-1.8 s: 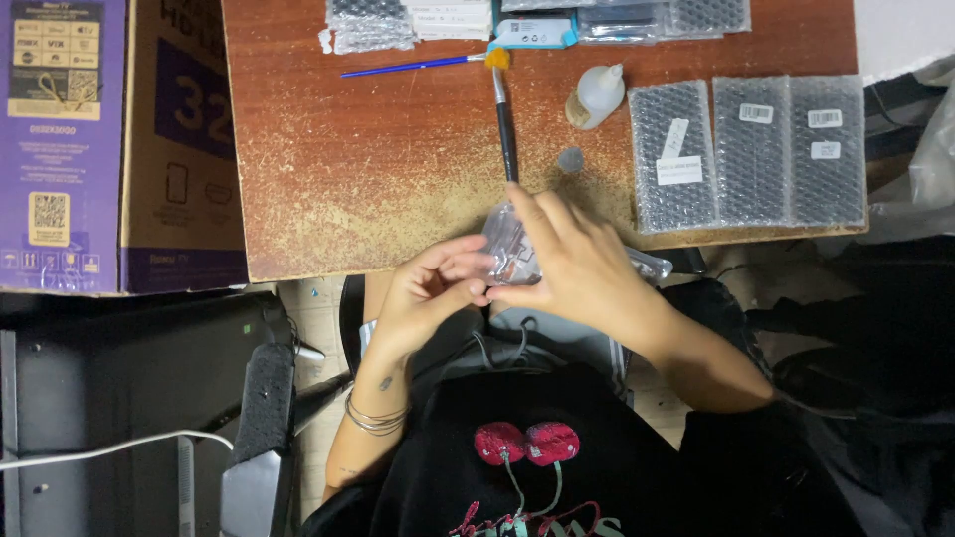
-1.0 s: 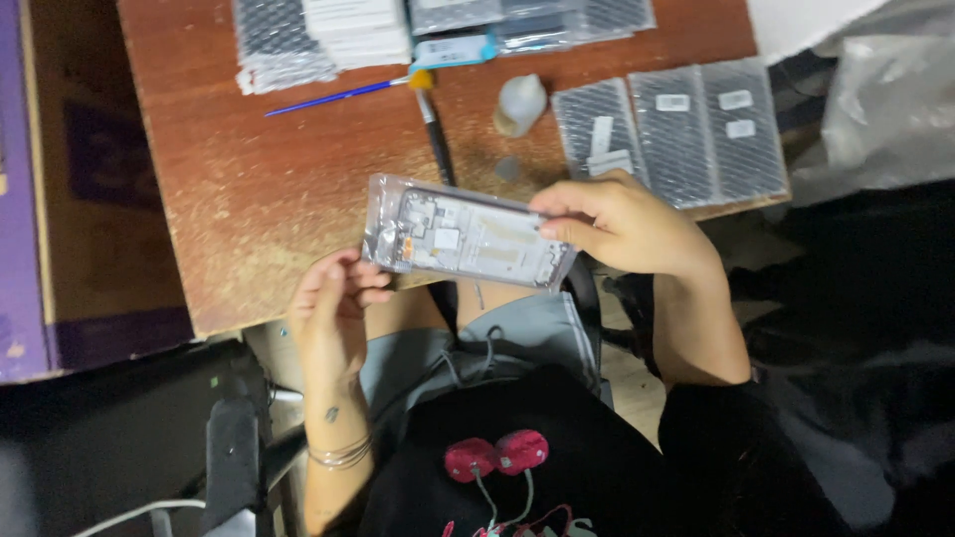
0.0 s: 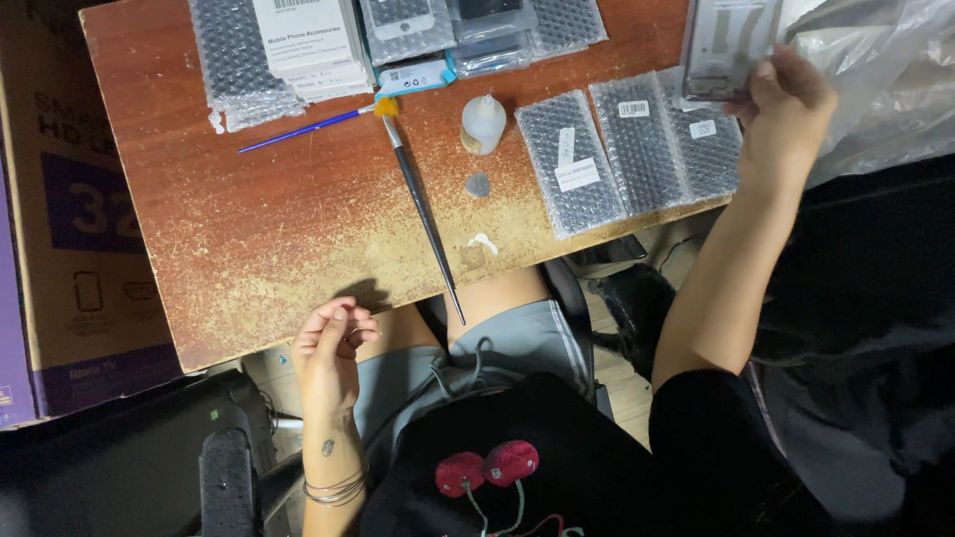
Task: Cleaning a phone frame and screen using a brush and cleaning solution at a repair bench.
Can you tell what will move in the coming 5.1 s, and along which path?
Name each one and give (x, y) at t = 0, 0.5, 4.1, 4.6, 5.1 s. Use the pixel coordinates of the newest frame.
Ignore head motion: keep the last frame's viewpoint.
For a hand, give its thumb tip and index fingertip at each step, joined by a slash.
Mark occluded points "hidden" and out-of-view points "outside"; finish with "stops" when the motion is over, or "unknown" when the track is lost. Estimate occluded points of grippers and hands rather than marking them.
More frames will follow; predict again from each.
phone frame in clear plastic bag: (731, 33) outside (590, 39) stops
cracked phone screen assembly: hidden hidden hidden (453, 238) (387, 240)
bubble wrap sleeve: hidden hidden hidden (361, 293) outside
right hand: (763, 62)/(757, 45) (701, 13)/(698, 8) unknown

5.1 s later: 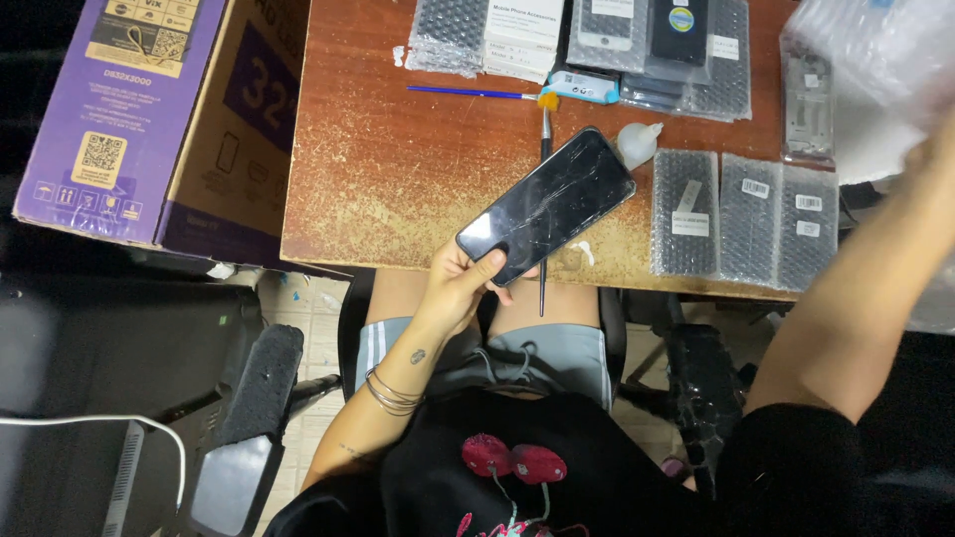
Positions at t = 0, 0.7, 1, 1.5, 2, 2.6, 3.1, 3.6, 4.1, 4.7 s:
cracked phone screen assembly: (546, 206) (552, 273) (515, 244) (512, 243) (495, 246) (506, 258) (519, 256) (535, 254) (477, 235) (534, 244)
bubble wrap sleeve: (888, 60) (758, 63) stops
left hand: (506, 255)/(512, 241) (503, 264)/(496, 250) (445, 242)/(521, 199) (449, 238)/(546, 210) (469, 234)/(526, 216) (529, 278)/(524, 230) (512, 247)/(537, 231) (537, 235)/(560, 233) (468, 218)/(489, 213) (533, 221)/(548, 216)
right hand: outside/(936, 53) (628, 284)/(608, 248) (569, 289)/(548, 278) (591, 271)/(557, 256) (575, 294)/(541, 300) (571, 318)/(553, 314) (575, 327)/(565, 324) (580, 331)/(575, 316) (598, 220)/(605, 202) (594, 222)/(601, 200)

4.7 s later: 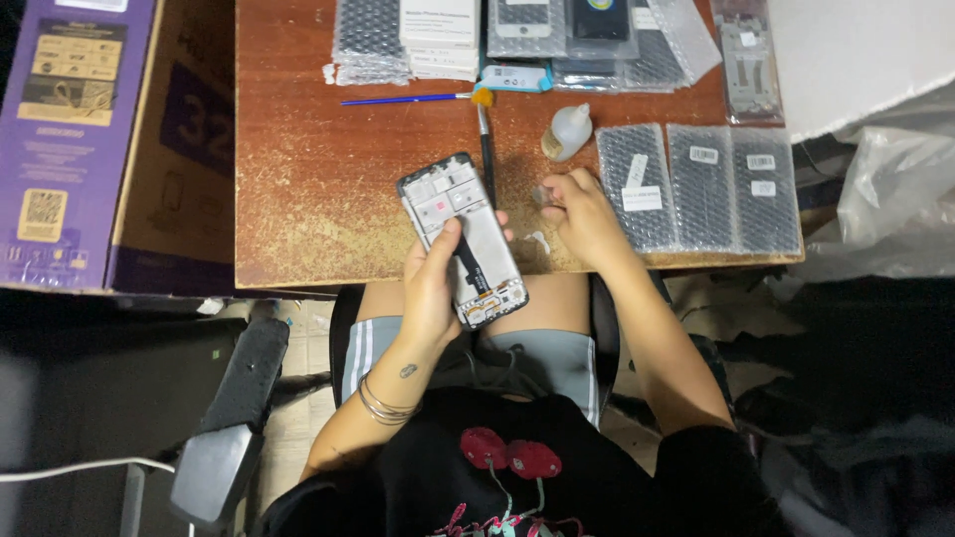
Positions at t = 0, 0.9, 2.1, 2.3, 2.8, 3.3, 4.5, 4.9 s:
cracked phone screen assembly: (463, 242) (491, 247) (440, 252) (449, 253) (487, 255) (540, 272) (540, 264) (485, 251)
gray pry pick: (539, 195) (537, 251) (472, 251) (485, 244) (546, 254) (590, 270) (584, 271) (597, 205)
left hand: (456, 220)/(475, 212) (485, 228)/(506, 217) (426, 236)/(443, 220) (457, 236)/(453, 222) (494, 239)/(488, 225) (534, 236)/(551, 237) (540, 232)/(552, 235) (517, 245)/(508, 221)
right hand: (544, 212)/(547, 189) (543, 254)/(543, 232) (484, 236)/(473, 232) (493, 234)/(485, 227) (536, 247)/(536, 248) (580, 259)/(567, 258) (576, 260)/(567, 253) (591, 202)/(595, 193)

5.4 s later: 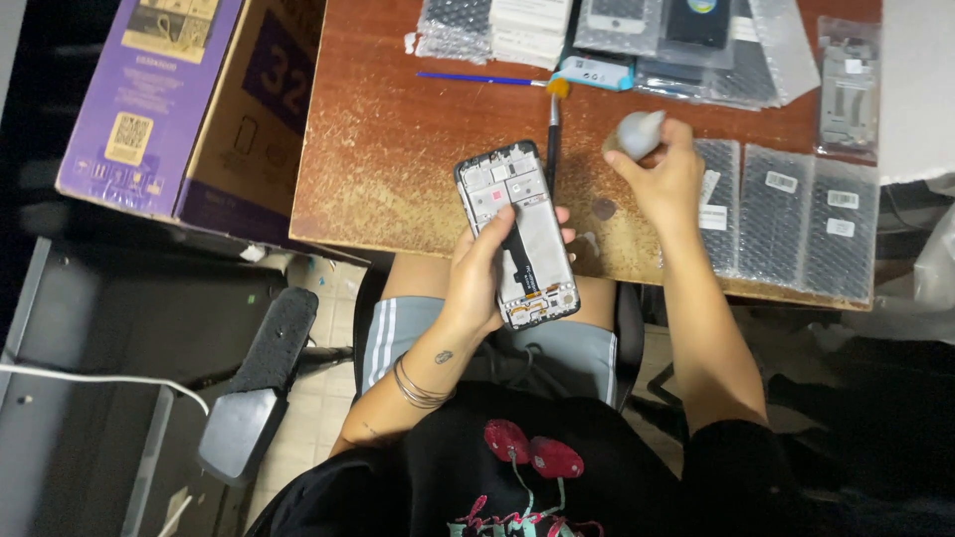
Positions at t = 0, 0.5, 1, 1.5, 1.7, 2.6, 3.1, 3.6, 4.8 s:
cracked phone screen assembly: (516, 234) (482, 243) (475, 241) (482, 241) (481, 243) (497, 239) (511, 241) (540, 263) (553, 265)
translucent squeeze bottle: (634, 137) (583, 197) (576, 216) (585, 206) (594, 159) (628, 130) stops
black brush with yellow bristles: (552, 172) (552, 172) (552, 172) (552, 172) (552, 172) (554, 188) (775, 293) (724, 341) (757, 337)
left hand: (511, 208)/(538, 204) (465, 212)/(510, 210) (458, 211)/(501, 206) (465, 211)/(511, 209) (464, 212)/(513, 210) (486, 211)/(534, 210) (504, 219)/(537, 217) (532, 225)/(574, 236) (563, 236)/(579, 238)
right hand: (606, 158)/(662, 125) (587, 183)/(588, 188) (585, 201)/(565, 223) (592, 203)/(580, 186) (571, 187)/(612, 124) (563, 209)/(547, 203) (775, 280)/(733, 282) (661, 306)/(644, 300) (683, 307)/(668, 313)

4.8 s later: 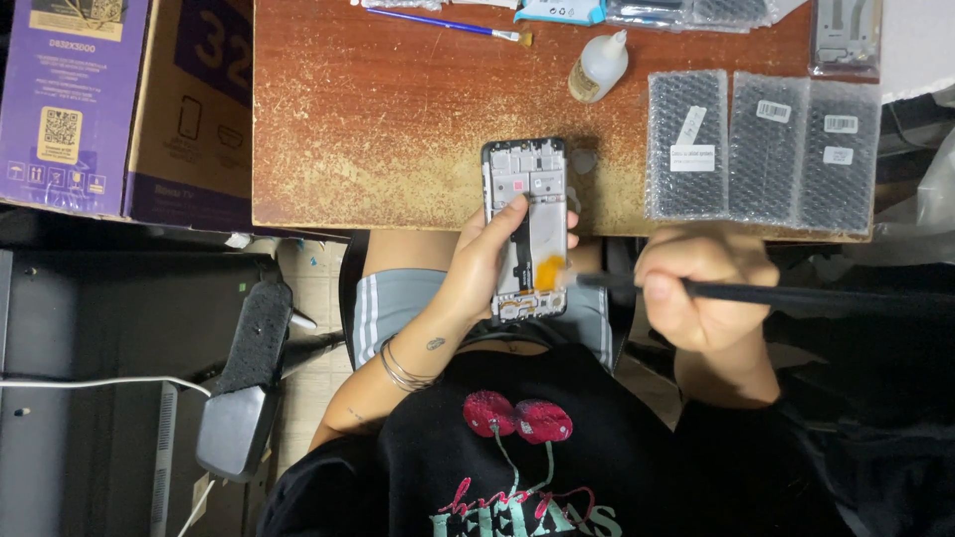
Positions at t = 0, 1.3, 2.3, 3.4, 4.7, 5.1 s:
cracked phone screen assembly: (525, 228) (489, 180) (481, 217) (504, 213) (494, 209) (497, 215)
black brush with yellow bristles: (739, 292) (660, 291) (678, 297) (680, 281) (710, 254) (705, 252)
left hand: (532, 196)/(552, 196) (394, 183)/(497, 138) (422, 215)/(497, 160) (466, 208)/(514, 141) (463, 192)/(496, 139) (467, 202)/(495, 143)
right hand: (657, 266)/(644, 273) (579, 246)/(582, 226) (599, 262)/(599, 249) (622, 255)/(619, 234) (615, 224)/(607, 213) (632, 217)/(628, 208)

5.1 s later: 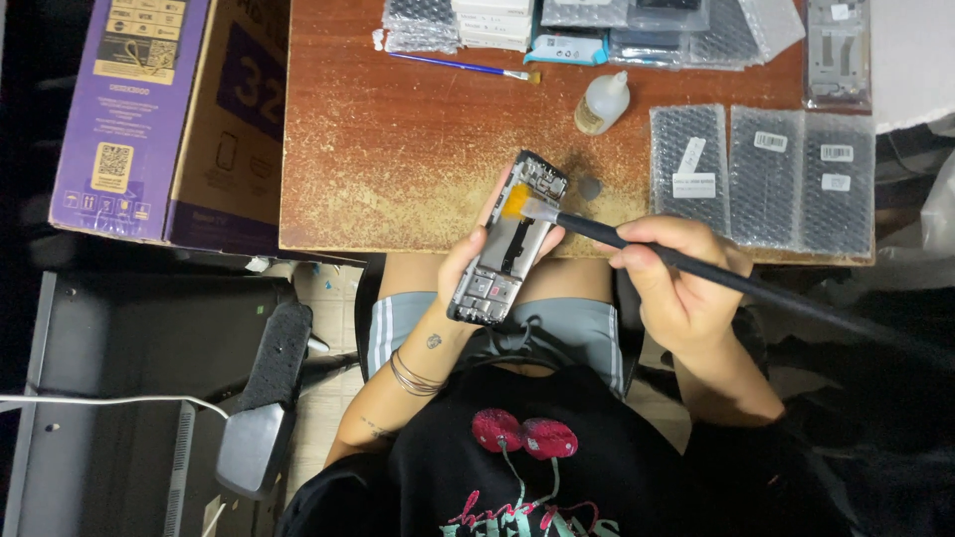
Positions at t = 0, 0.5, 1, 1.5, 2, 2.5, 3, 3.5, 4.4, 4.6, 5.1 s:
cracked phone screen assembly: (507, 239) (511, 238) (508, 237) (502, 233) (498, 233) (498, 232) (497, 232) (497, 229) (489, 230) (476, 223) (477, 225)
black brush with yellow bristles: (701, 270) (691, 296) (685, 289) (683, 285) (673, 288) (685, 285) (679, 293) (669, 333) (650, 312) (668, 302) (660, 311)
left hand: (480, 227)/(505, 172) (482, 219)/(511, 175) (465, 208)/(511, 169) (452, 207)/(500, 170) (450, 207)/(493, 170) (453, 207)/(494, 170) (454, 204)/(494, 169) (459, 200)/(498, 169) (454, 204)/(483, 164) (450, 212)/(472, 172) (447, 203)/(470, 169)
right hand: (632, 239)/(629, 231) (610, 260)/(604, 251) (599, 262)/(595, 250) (595, 261)/(589, 252) (586, 258)/(579, 248) (595, 255)/(590, 246) (593, 257)/(585, 249) (586, 283)/(562, 263) (586, 254)/(564, 246) (597, 256)/(576, 247) (585, 268)/(559, 262)

